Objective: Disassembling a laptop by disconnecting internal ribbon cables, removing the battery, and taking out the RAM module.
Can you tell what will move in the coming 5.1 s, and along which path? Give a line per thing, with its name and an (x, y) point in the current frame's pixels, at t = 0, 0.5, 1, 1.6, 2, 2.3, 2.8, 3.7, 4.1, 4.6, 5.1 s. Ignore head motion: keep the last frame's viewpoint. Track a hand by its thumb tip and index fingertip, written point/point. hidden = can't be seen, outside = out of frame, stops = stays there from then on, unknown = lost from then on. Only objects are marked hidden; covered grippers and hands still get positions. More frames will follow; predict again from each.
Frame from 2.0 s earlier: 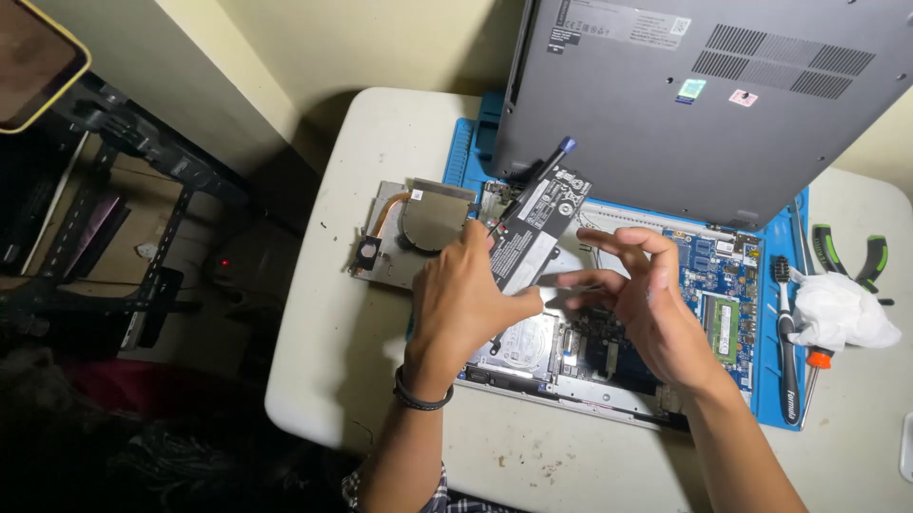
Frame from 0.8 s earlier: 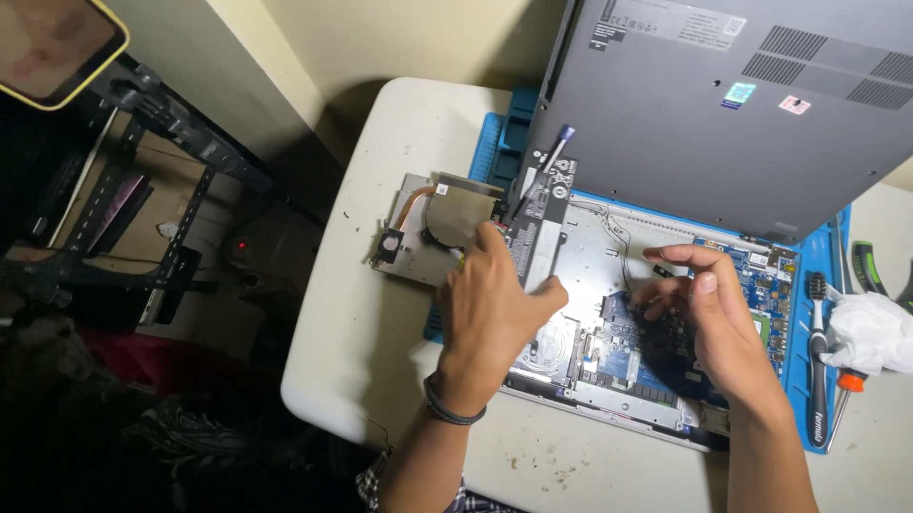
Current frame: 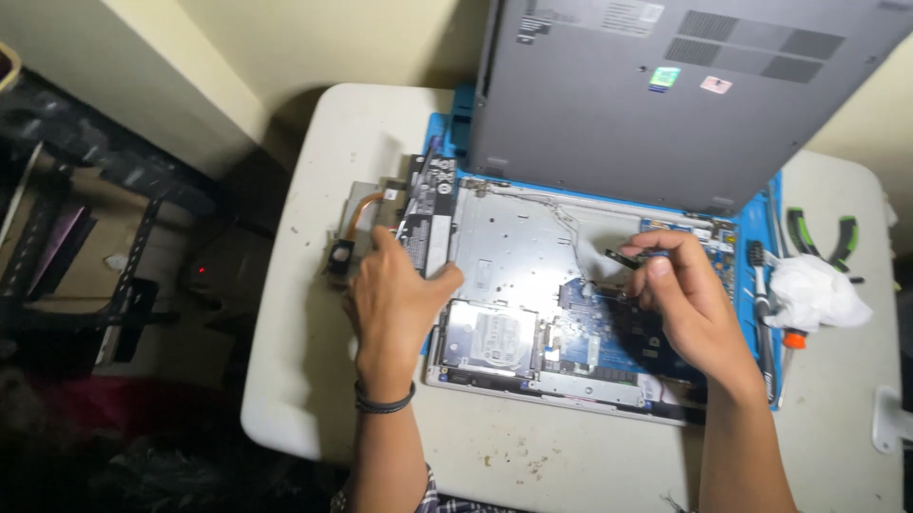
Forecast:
black laptop battery: (429, 239) (442, 224) (446, 233) stops
blue-capped precision screwdriver: (415, 192) (423, 159) (633, 174) (554, 164) (554, 163) (553, 164) (551, 165) (712, 235) (750, 227) (737, 241) (729, 268)
crumpled white tissue: (815, 294) (818, 277) (826, 257) (791, 260) (801, 239) (782, 256) (802, 243) (781, 254) (787, 276) (838, 267) (838, 250)
left hand: (449, 269)/(398, 258) (471, 237)/(417, 236) (618, 256)/(583, 241) (579, 231)/(561, 228) (576, 232)/(558, 230) (575, 232)/(557, 230) (571, 233)/(554, 229) (669, 261)/(685, 277) (698, 253)/(709, 267) (682, 283)/(689, 277) (676, 307)/(691, 286)
right hand: (658, 260)/(636, 247) (798, 277)/(850, 279) (854, 257)/(849, 261) (843, 238)/(801, 285) (821, 238)/(804, 249) (822, 235)/(791, 265) (793, 259)/(792, 242) (749, 269)/(758, 267) (732, 289)/(740, 264) (750, 273)/(783, 254) (724, 303)/(722, 285)

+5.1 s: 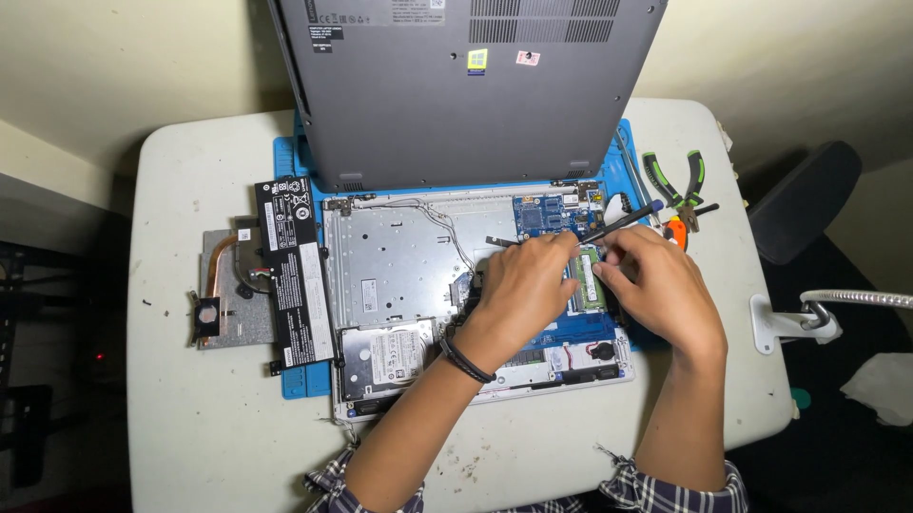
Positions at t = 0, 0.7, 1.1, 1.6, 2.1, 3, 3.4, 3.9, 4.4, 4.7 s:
blue-capped precision screwdriver: (599, 234) (597, 234) (604, 227) (622, 226) (624, 230) (623, 209) (610, 206) (585, 190) (485, 151) (460, 157)
green RAM module: (588, 279) (588, 279) (588, 279) (592, 289) (586, 288) (590, 280) (611, 269) (601, 269) (357, 295) (275, 316)
left hand: (562, 283)/(571, 259) (564, 287)/(567, 252) (567, 251)/(576, 251) (567, 244)/(574, 248) (564, 238)/(575, 252) (566, 226)/(562, 244) (562, 223)/(558, 243) (553, 230)/(546, 246) (483, 200)/(504, 220) (468, 187)/(506, 199)
right hand: (606, 267)/(602, 249) (600, 278)/(600, 257) (605, 279)/(600, 252) (606, 310)/(604, 285) (603, 317)/(596, 307) (601, 278)/(600, 253) (620, 266)/(623, 242) (615, 257)/(623, 249) (363, 295)/(334, 271) (277, 331)/(274, 342)

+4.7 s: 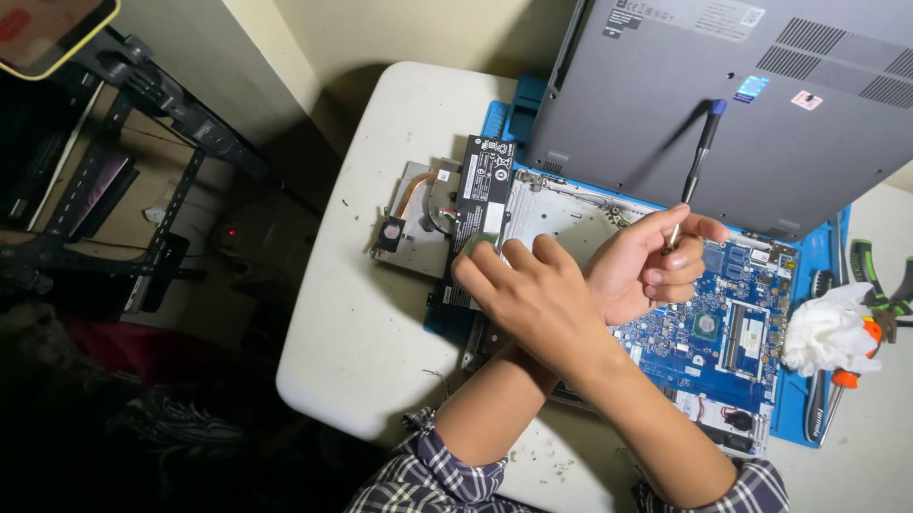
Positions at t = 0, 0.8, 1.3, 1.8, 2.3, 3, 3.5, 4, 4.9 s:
blue-capped precision screwdriver: (693, 174) (694, 161) (625, 113) (618, 119) (674, 187) (674, 197) (661, 189) stops
left hand: (684, 204)/(725, 229) (673, 196)/(717, 225) (609, 166)/(652, 186) (606, 180)/(646, 186) (636, 236)/(666, 260) (638, 236)/(669, 253) (628, 231)/(658, 245) (627, 232)/(656, 247) (623, 224)/(652, 241)
right hand: (484, 261)/(477, 269) (522, 288)/(521, 280) (818, 287)/(803, 281) (762, 295)/(759, 287) (785, 289)/(794, 283) (670, 327)/(674, 319) (612, 336)/(625, 335) (614, 336)/(622, 336) (618, 332)/(628, 337)

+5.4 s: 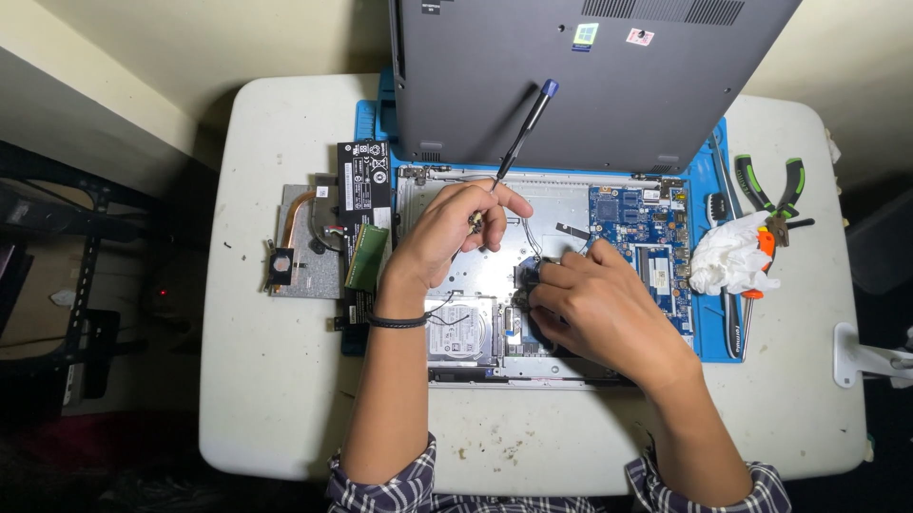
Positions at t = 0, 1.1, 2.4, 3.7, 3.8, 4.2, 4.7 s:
blue-capped precision screwdriver: (515, 148) (513, 151) (517, 153) (520, 155) (523, 155) (538, 164) (531, 164)
left hand: (493, 200)/(528, 208) (491, 200)/(526, 206) (494, 201)/(526, 209) (490, 214)/(490, 244) (489, 214)/(491, 244) (501, 222)/(501, 249) (507, 213)/(538, 225)
right hand: (536, 311)/(543, 307) (561, 314)/(568, 308) (556, 306)/(560, 310) (658, 274)/(643, 275) (654, 272)/(641, 275) (696, 223)/(689, 219) (658, 210)/(656, 205)

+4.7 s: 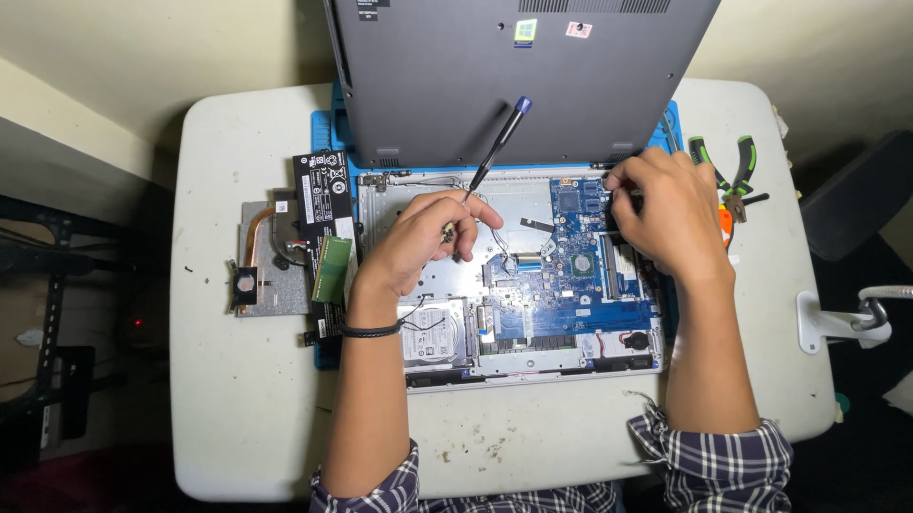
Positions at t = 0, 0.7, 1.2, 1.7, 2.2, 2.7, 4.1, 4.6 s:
blue-capped precision screwdriver: (486, 162) (484, 165) (487, 167) (486, 167) (478, 161) (494, 169) (503, 170) (518, 170)
left hand: (467, 213)/(500, 222) (464, 213)/(495, 221) (464, 212)/(496, 220) (468, 215)/(501, 223) (463, 205)/(496, 211) (473, 211)/(507, 221) (480, 216)/(510, 225) (493, 219)/(528, 223)

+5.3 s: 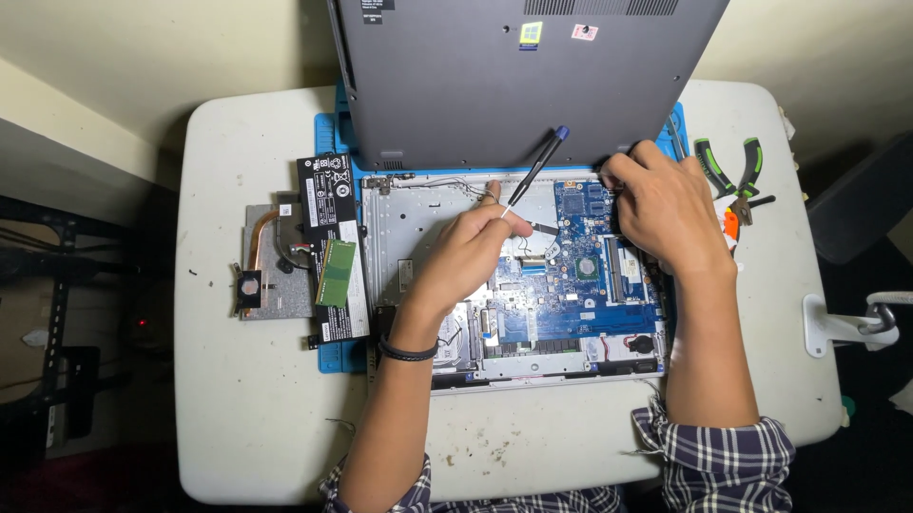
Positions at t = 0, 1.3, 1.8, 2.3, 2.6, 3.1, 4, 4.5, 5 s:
blue-capped precision screwdriver: (524, 185) (610, 149) (621, 147) (617, 147) (616, 148) (619, 149) (622, 150) (648, 187) (641, 238)
left hand: (499, 224)/(534, 226) (595, 187)/(631, 196) (603, 182)/(639, 192) (602, 183)/(631, 200) (598, 187)/(625, 205) (600, 187)/(630, 205) (605, 190)/(634, 209) (611, 222)/(629, 243) (579, 255)/(582, 283)
right hand: (628, 184)/(616, 184) (642, 197)/(621, 194) (642, 198)/(620, 195) (645, 194)/(623, 194) (650, 194)/(627, 190) (651, 195)/(628, 192) (654, 192)/(624, 185) (640, 217)/(631, 209) (679, 204)/(657, 213)

